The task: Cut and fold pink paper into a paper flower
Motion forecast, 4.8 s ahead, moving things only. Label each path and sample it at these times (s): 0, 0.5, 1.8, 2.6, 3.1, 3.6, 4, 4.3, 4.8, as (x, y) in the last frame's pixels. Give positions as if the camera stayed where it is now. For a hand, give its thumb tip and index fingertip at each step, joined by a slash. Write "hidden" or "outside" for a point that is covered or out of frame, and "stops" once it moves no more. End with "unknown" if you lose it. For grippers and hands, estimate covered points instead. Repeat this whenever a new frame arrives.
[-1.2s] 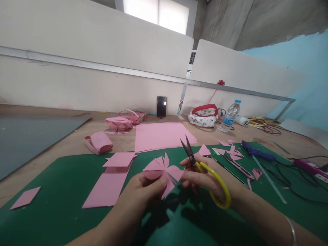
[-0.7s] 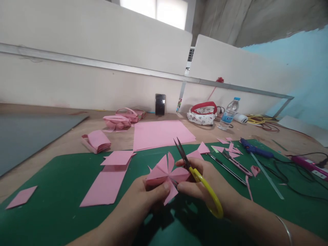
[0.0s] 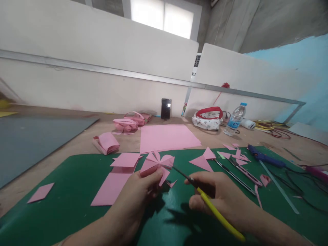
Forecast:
pink paper flower: (158, 166) (161, 167) (169, 177) (167, 174) (159, 168) stops
yellow-handled scissors: (205, 197) (199, 201) (193, 206) (197, 203) stops
left hand: (169, 169)/(164, 179) (171, 173)/(165, 186) (177, 190)/(172, 196) (175, 184)/(171, 193) (171, 173)/(171, 180) (172, 173)/(172, 178) stops
right hand: (186, 203)/(189, 197) (183, 210)/(193, 206) (186, 207)/(183, 208) (188, 209)/(183, 205) (185, 209)/(189, 203) (183, 205)/(192, 204) (183, 208)/(193, 204) (184, 207)/(193, 203) (185, 205)/(195, 201)

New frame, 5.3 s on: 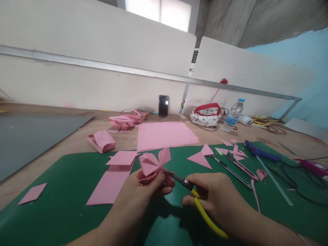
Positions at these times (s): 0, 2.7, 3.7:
pink paper flower: (155, 165) hidden (162, 176)
yellow-handled scissors: (197, 199) (212, 182) (208, 194)
right hand: (185, 202)/(194, 199) (195, 198)/(193, 188) (196, 213)/(199, 215)

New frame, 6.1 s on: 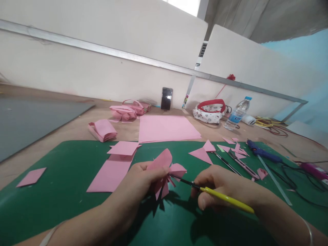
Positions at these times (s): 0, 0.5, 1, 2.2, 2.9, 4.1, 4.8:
yellow-handled scissors: (209, 191) (209, 192) (208, 192) (207, 188) (206, 187) (209, 192) (253, 169)
right hand: (193, 208)/(202, 210) (195, 215)/(204, 210) (193, 211)/(207, 211) (190, 204)/(199, 207) (191, 209)/(202, 209) (200, 215)/(210, 202) (240, 158)/(241, 159)

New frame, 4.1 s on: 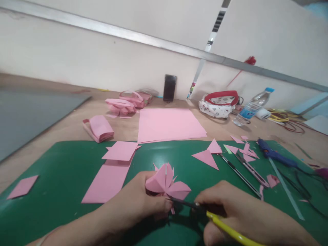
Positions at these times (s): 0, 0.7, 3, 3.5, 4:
pink paper flower: (167, 186) (165, 191) hidden hidden (181, 245)
yellow-handled scissors: (214, 218) (263, 181) (266, 187) stops
slim silver utility knife: (240, 175) (240, 175) (256, 168) (230, 223) outside
left hand: (176, 208)/(173, 205) (175, 182)/(180, 197) unknown
right hand: (202, 244)/(214, 229) (250, 168)/(251, 168) (284, 193)/(271, 191) (302, 243)/(258, 223) outside

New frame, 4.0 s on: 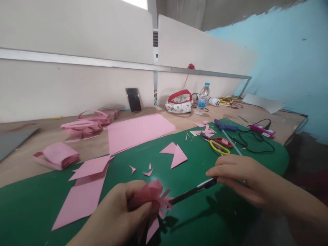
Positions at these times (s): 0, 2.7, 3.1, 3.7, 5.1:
pink paper flower: (154, 202) hidden hidden (168, 208) (170, 203)
slim silver utility knife: (194, 191) (185, 237) (186, 233) (186, 216) (189, 211)
right hand: (221, 176)/(207, 179) (203, 218)/(193, 221) (205, 215)/(195, 217) (206, 204)/(193, 204) (206, 201)/(196, 208)

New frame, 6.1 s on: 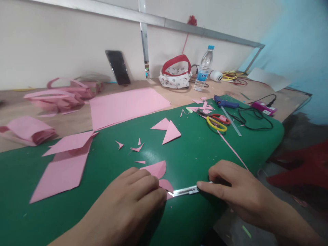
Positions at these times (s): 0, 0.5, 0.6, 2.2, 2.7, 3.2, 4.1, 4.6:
pink paper flower: (160, 179) (161, 180) (161, 181) hidden (162, 185) (161, 186) (157, 178) (159, 178)
slim silver utility knife: (189, 190) (190, 198) (190, 198) (190, 203) (190, 203) (194, 226) (189, 186) (189, 185)
left hand: (159, 196)/(166, 203) (160, 206)/(175, 202) (160, 207)/(175, 202) unknown
right hand: (212, 190)/(199, 187) (207, 210)/(199, 202) (207, 211)/(200, 203) (204, 203)/(221, 209) (203, 204)/(222, 211) (209, 216)/(221, 218) (225, 190)/(203, 187) (224, 188)/(201, 186)

